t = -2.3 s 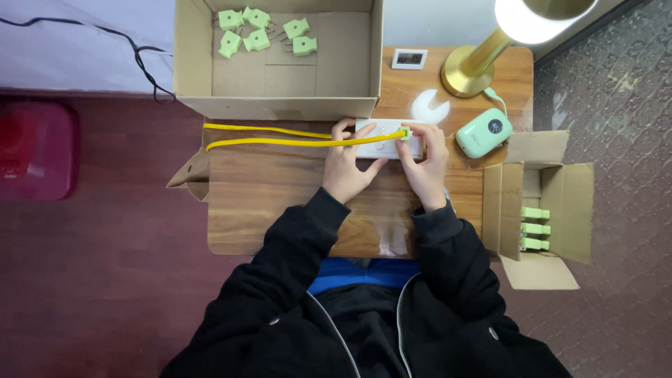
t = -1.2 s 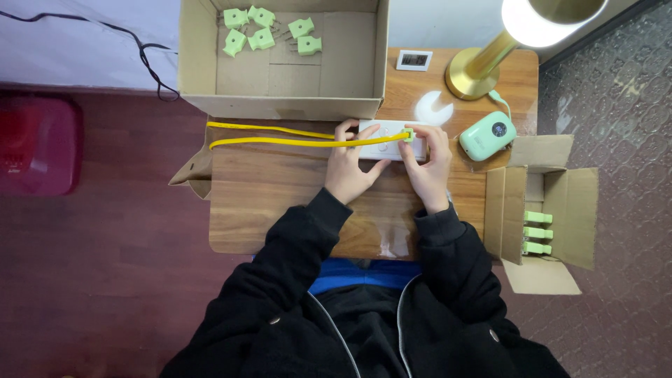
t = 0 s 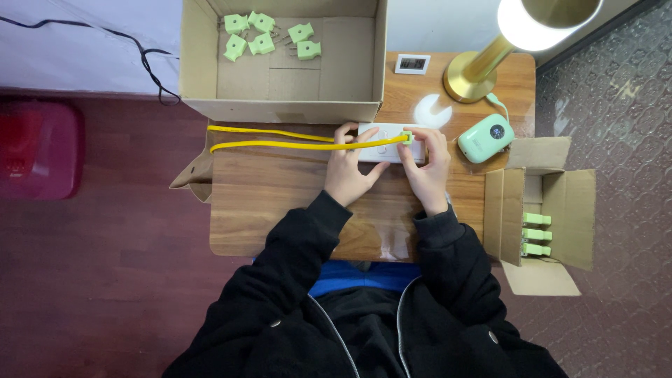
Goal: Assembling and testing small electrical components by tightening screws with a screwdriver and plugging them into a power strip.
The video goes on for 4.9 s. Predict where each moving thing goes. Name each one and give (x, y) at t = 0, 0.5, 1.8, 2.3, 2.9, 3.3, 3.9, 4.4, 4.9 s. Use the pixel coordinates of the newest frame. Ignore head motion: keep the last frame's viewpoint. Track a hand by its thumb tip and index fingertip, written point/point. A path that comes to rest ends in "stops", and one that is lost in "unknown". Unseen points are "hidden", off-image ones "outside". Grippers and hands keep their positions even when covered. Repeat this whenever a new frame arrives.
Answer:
right hand: (400, 144)/(407, 131) (400, 143)/(407, 131) (400, 143)/(407, 131) (400, 143)/(407, 131) (396, 147)/(412, 127) (334, 361)/(322, 352) outside (382, 175)/(381, 160) (402, 147)/(410, 128)

